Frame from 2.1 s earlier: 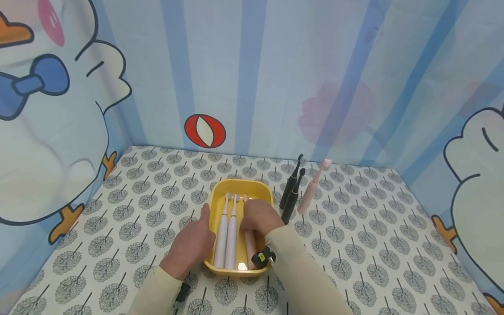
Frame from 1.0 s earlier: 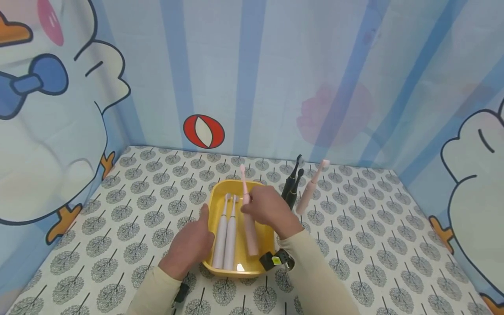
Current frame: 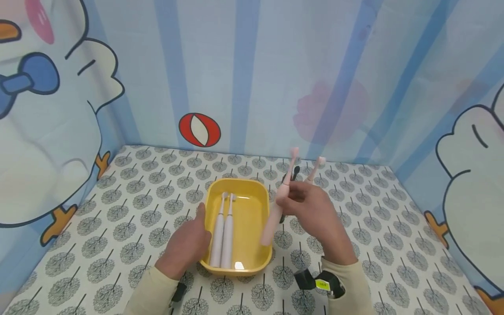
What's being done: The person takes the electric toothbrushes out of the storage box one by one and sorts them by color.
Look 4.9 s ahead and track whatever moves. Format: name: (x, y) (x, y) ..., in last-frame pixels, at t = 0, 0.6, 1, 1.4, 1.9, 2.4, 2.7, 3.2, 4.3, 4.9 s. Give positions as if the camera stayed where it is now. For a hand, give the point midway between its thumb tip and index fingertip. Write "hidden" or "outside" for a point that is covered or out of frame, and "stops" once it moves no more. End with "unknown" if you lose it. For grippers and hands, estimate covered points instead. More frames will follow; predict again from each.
pink electric toothbrush: (278, 203) (317, 207) (319, 202) (316, 197) (309, 197) stops
right hand: (276, 191) (315, 194) (316, 190) (313, 187) (305, 189) (303, 189) (303, 192) (304, 191) (309, 193) (282, 191)

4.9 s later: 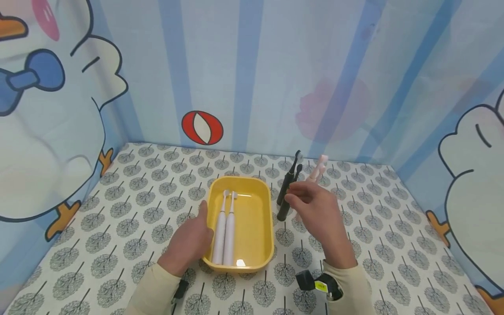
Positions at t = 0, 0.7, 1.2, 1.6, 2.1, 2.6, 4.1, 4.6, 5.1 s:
white electric toothbrush: (230, 230) (230, 230) (230, 230) (230, 230) (230, 231) (230, 231) (237, 228) (239, 216) (252, 197)
right hand: (284, 189) (252, 182) (238, 202) (235, 210) (232, 214) (231, 216) (237, 213) (239, 201) (252, 181)

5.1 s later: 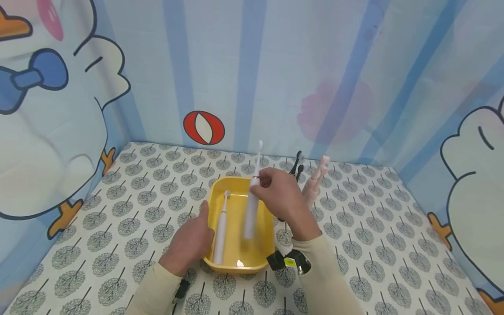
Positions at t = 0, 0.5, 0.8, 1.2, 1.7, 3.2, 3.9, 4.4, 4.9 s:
white electric toothbrush: (253, 197) (275, 192) (293, 192) (312, 194) (334, 197) (328, 190) stops
right hand: (253, 182) (274, 177) (291, 180) (309, 181) (331, 183) (327, 181) (327, 183) (331, 183) (334, 185)

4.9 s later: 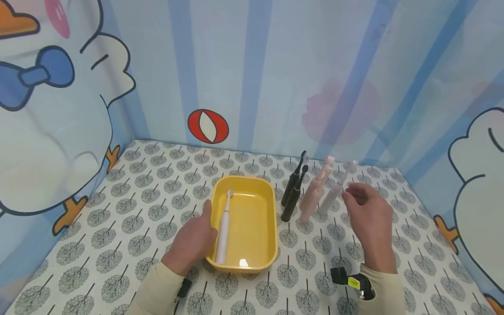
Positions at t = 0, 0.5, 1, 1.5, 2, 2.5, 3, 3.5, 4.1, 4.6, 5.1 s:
white electric toothbrush: (224, 228) (224, 228) (224, 228) (224, 228) (224, 228) (224, 228) (224, 229) (225, 230) (226, 230) (231, 229) (237, 221)
right hand: (339, 186) (306, 189) (271, 183) (251, 181) (238, 191) (232, 207) (228, 215) (226, 217) (226, 217) (231, 216) (237, 210)

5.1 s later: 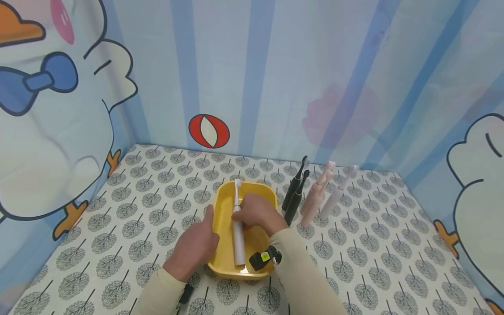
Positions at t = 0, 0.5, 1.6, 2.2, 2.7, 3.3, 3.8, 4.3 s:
white electric toothbrush: (238, 226) (243, 214) (284, 196) (311, 201) (340, 204) stops
right hand: (238, 214) (241, 202) (282, 189) (305, 196) (333, 195) (332, 197) stops

